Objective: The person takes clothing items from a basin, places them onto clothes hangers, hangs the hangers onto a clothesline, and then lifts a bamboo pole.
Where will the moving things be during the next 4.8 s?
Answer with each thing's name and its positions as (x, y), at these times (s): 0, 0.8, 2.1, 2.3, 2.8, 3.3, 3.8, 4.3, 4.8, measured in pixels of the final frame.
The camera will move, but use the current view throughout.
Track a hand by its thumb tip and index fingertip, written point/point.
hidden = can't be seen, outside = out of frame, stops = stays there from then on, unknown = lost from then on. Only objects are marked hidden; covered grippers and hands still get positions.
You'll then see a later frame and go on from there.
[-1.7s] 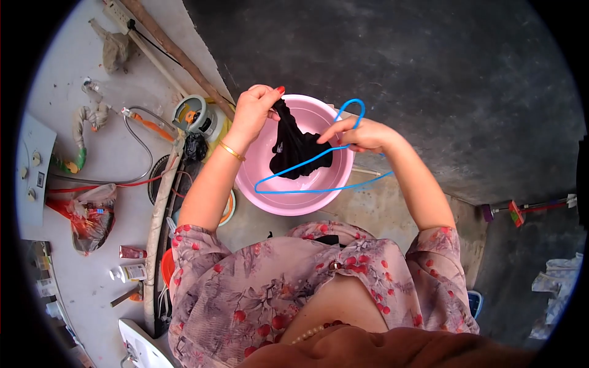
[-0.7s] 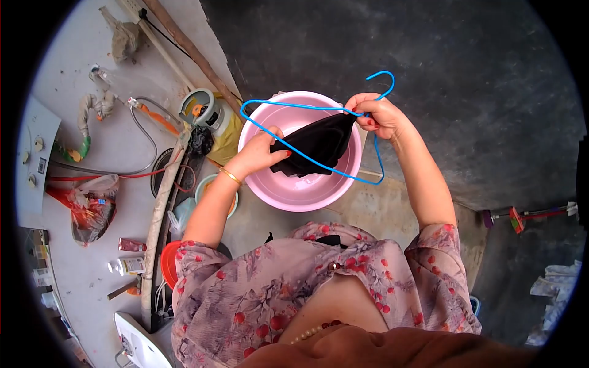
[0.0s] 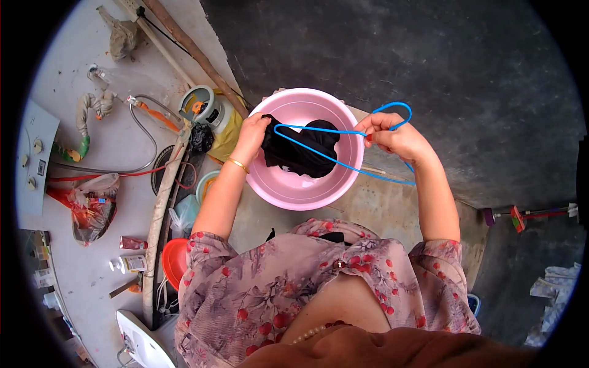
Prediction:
black T-shirt: (299, 150) (315, 160) (284, 142) (289, 144) (289, 145) (291, 150) (282, 146) (297, 121) (300, 116)
blue clothes hanger: (354, 143) (332, 136) (269, 100) (278, 117) (277, 118) (276, 134) (264, 127) (312, 54) (299, 39)
left hand: (267, 118)/(274, 118) (309, 143)/(308, 128) (238, 120)/(236, 121) (245, 132)/(245, 131) (255, 134)/(249, 137) (258, 145)/(256, 141) (255, 135)/(254, 128) (212, 104)/(206, 81) (231, 72)/(229, 65)
right hand: (374, 139)/(358, 132) (317, 127)/(315, 134) (366, 139)/(361, 133) (366, 134)/(361, 129) (336, 158)/(334, 155) (338, 123)/(331, 107) (326, 122)/(327, 118) (384, 80)/(381, 76) (395, 59)/(394, 57)

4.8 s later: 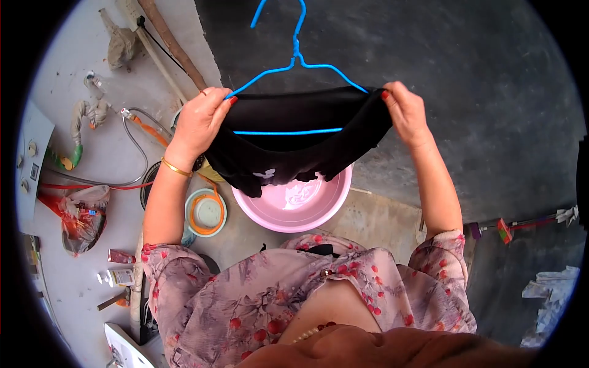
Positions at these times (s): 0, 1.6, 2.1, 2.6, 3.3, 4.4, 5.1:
black T-shirt: (294, 147) (341, 102) (436, 151) (474, 178) (483, 231) (498, 346) hidden
blue clothes hanger: (296, 74) hidden hidden (487, 105) (532, 197) hidden hidden
right hand: (384, 93)/(383, 91) (494, 2)/outside unknown

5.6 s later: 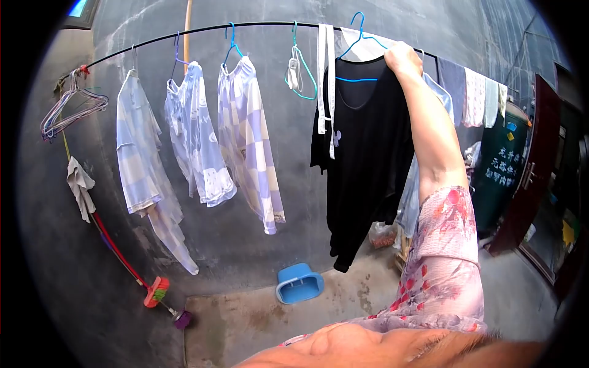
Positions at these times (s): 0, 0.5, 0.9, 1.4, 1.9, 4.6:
black T-shirt: (384, 183) (368, 170) (357, 161) stops
blue clothes hanger: (378, 89) (357, 93) (344, 96) (349, 85) (354, 74) (354, 74)

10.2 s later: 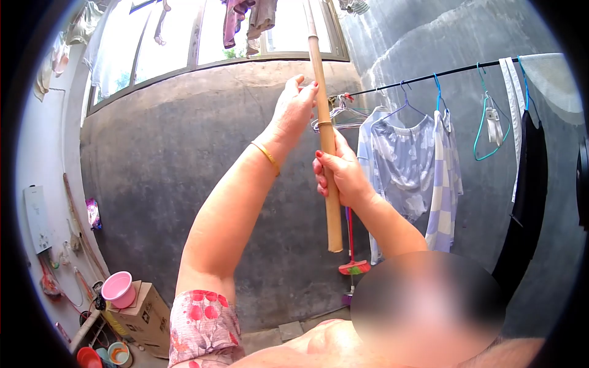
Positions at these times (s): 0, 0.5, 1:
bamboo pole: (325, 124) (335, 109) (339, 116)
left hand: (314, 84)/(306, 81) (282, 130)/(285, 130) (251, 192)/(258, 192)
right hand: (319, 155)/(321, 131) (329, 137)/(337, 111) (338, 144)/(342, 123)

